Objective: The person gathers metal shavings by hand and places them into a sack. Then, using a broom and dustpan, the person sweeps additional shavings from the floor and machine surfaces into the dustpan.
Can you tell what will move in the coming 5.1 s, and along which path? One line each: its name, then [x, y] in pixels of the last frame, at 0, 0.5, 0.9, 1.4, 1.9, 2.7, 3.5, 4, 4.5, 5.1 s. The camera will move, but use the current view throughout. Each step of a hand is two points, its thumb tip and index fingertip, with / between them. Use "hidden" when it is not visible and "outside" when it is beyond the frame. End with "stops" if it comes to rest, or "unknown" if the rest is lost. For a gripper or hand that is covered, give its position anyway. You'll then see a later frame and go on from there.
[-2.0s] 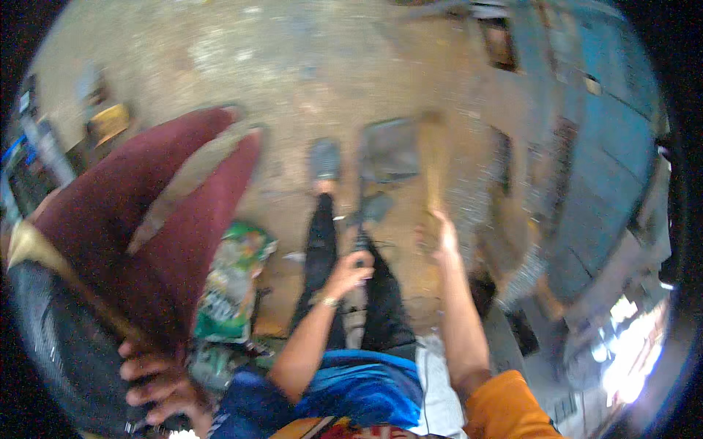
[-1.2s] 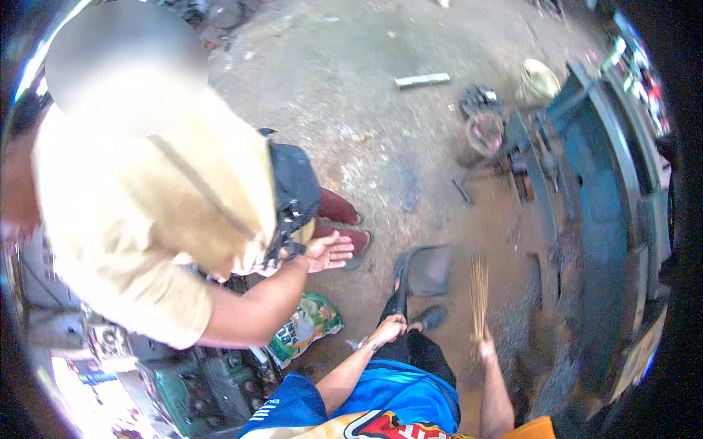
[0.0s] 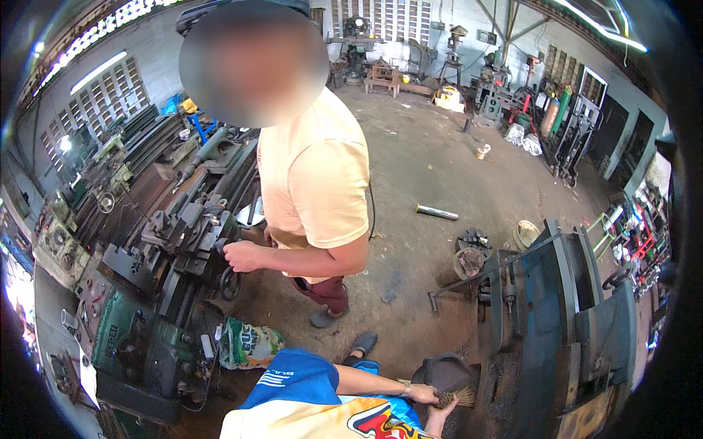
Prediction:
straw stick broom: [457, 397] [443, 395] [450, 388] [441, 398] outside outside outside outside outside outside
dark long-handled dustpan: [443, 374] [428, 373] [444, 360] [454, 379] [439, 408] [460, 396] [467, 433] [487, 434] outside outside
left hand: [436, 401]/[431, 397] [439, 399]/[433, 395] [444, 402]/[438, 394] [426, 398]/[423, 394] [420, 371]/[419, 372] [452, 368]/[449, 368] [431, 395]/[427, 401] [455, 410]/[451, 410] outside outside
right hand: [447, 396]/[449, 391] [453, 396]/[444, 389] [457, 393]/[446, 384] [443, 395]/[434, 388] [382, 438]/[378, 434] outside outside outside outside outside

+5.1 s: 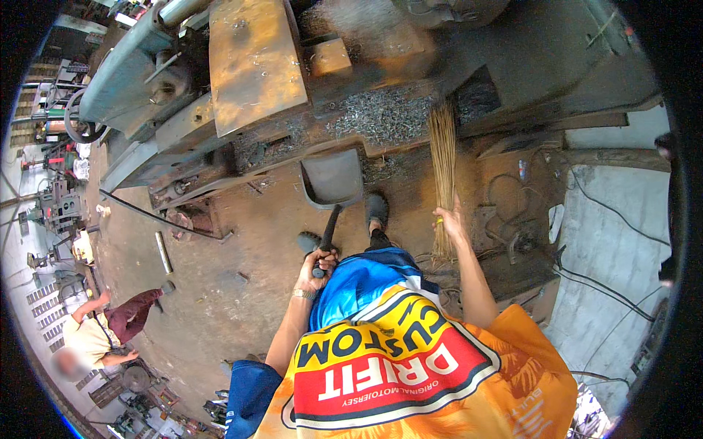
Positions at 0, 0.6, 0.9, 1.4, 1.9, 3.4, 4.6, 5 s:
straw stick broom: [444, 176] [401, 186] [437, 186] [381, 192] [369, 209] [379, 226] [381, 218] [424, 203]
pile of metal shavings: [379, 116] [387, 113] [383, 115] [370, 112] [373, 114] [355, 128] [359, 120] [354, 125]
left hand: [325, 251]/[331, 252] [337, 240]/[333, 246] [343, 238]/[340, 243] [351, 237]/[345, 241] [355, 232]/[352, 236] stops
right hand: [438, 211]/[456, 189] [391, 220]/[403, 196] [430, 227]/[446, 205] [375, 220]/[379, 202] [367, 239]/[368, 217] [402, 251]/[395, 242] [405, 254]/[397, 237] [434, 247]/[432, 231]

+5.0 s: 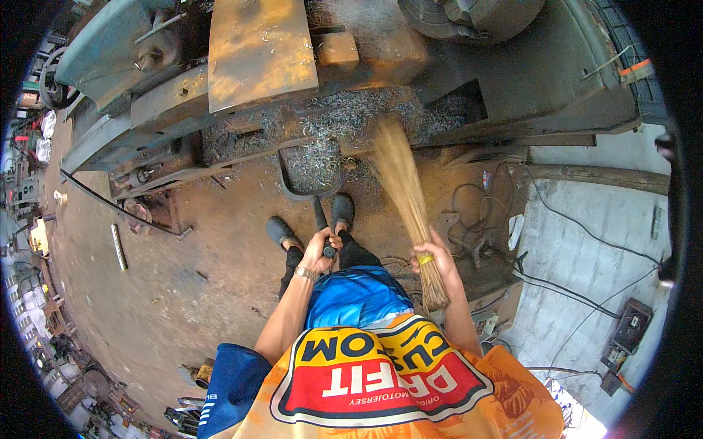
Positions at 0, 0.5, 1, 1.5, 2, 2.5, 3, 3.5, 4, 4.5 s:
straw stick broom: [409, 203] [345, 219] [407, 189] [407, 186] [401, 185] [386, 190] [371, 193] [380, 182] [371, 181] [361, 185]
pile of metal shavings: [338, 121] [344, 121] [329, 120] [331, 122] [326, 122] [319, 125] [307, 136] [303, 152] [300, 153] [297, 158]
left hand: [333, 231]/[329, 236] [330, 230]/[327, 236] [330, 230]/[326, 236] [332, 230]/[329, 237] [332, 233]/[329, 238] [327, 243]/[325, 247] [326, 249]/[324, 254] [326, 250]/[324, 255] [326, 254]/[324, 259] [326, 257]/[325, 260]
right hand: [418, 246]/[414, 230] [358, 249]/[352, 230] [410, 226]/[417, 195] [412, 221]/[418, 196] [402, 222]/[410, 197] [392, 230]/[397, 200] [385, 237]/[389, 202] [392, 222]/[395, 190] [380, 221]/[384, 187] [377, 223]/[379, 194]

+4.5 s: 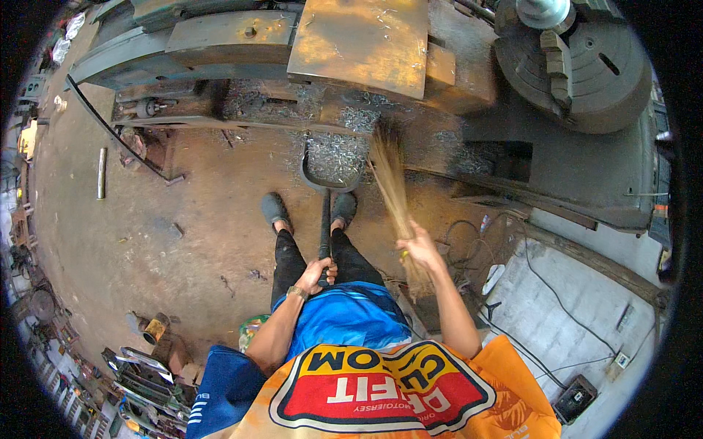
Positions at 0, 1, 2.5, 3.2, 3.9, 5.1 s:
straw stick broom: [395, 203] [421, 211] [386, 215] [311, 181] [304, 186] [296, 183]
dark long-handled dustpan: [334, 165] [328, 165] [260, 142] [257, 131] [263, 126] [262, 126]
pile of metal shavings: [338, 151] [330, 158] [261, 136] hidden hidden hidden
left hand: [332, 261]/[330, 264] [304, 296]/[304, 289] [246, 198]/[244, 200] [246, 174]/[245, 176] [245, 183]/[247, 183] [247, 182]/[249, 181]
right hand: [401, 247]/[408, 218] [431, 276]/[437, 243] [372, 276]/[397, 249] [295, 198]/[315, 183] [288, 221]/[310, 198] [275, 220]/[301, 199]

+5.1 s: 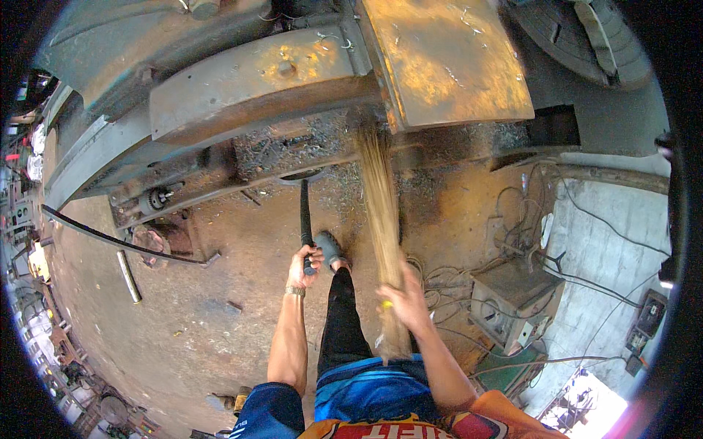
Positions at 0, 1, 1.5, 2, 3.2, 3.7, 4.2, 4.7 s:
straw stick broom: [383, 236] [453, 191] [410, 202] [489, 216] [492, 195] [454, 225] [499, 212] [391, 239]
dark long-handled dustpan: [302, 179] [310, 178] [319, 176] [320, 180] [316, 178] [314, 177] [309, 180] [306, 182]
right hand: [380, 287]/[395, 251] [444, 214]/[458, 195] [397, 251]/[419, 221] [467, 263]/[479, 242] [487, 232]/[496, 217] [447, 263]/[459, 241] [492, 253]/[498, 233] [398, 296]/[411, 258]

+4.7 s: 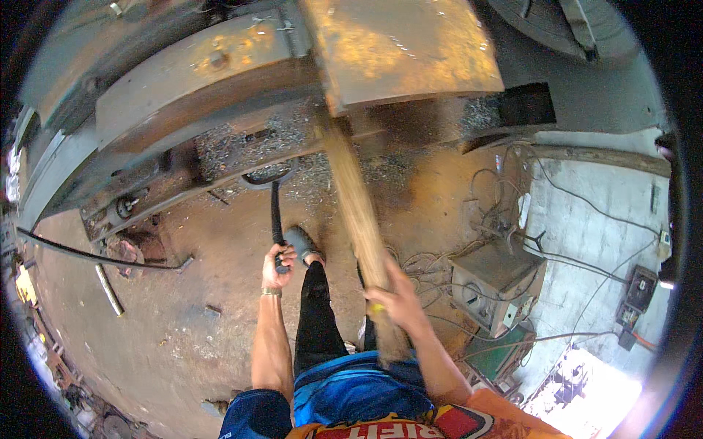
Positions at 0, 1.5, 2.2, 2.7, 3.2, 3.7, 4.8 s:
straw stick broom: [361, 230] [283, 196] [269, 230] [275, 216] [287, 216] [292, 213] [264, 209]
dark long-handled dustpan: [270, 177] [255, 190] [238, 187] [237, 182] [242, 181] stops
left hand: [282, 245]/[283, 245] [279, 250]/[281, 251] [269, 253]/[268, 254] [265, 251]/[263, 254] [267, 250]/[265, 252] [269, 251]/[267, 253] [269, 244]/[268, 245]
right hand: [374, 290]/[385, 250] [304, 224]/[300, 201] [289, 280]/[288, 252] [289, 256]/[290, 235] [305, 263]/[307, 240] [310, 262]/[320, 229] [271, 254]/[282, 221]

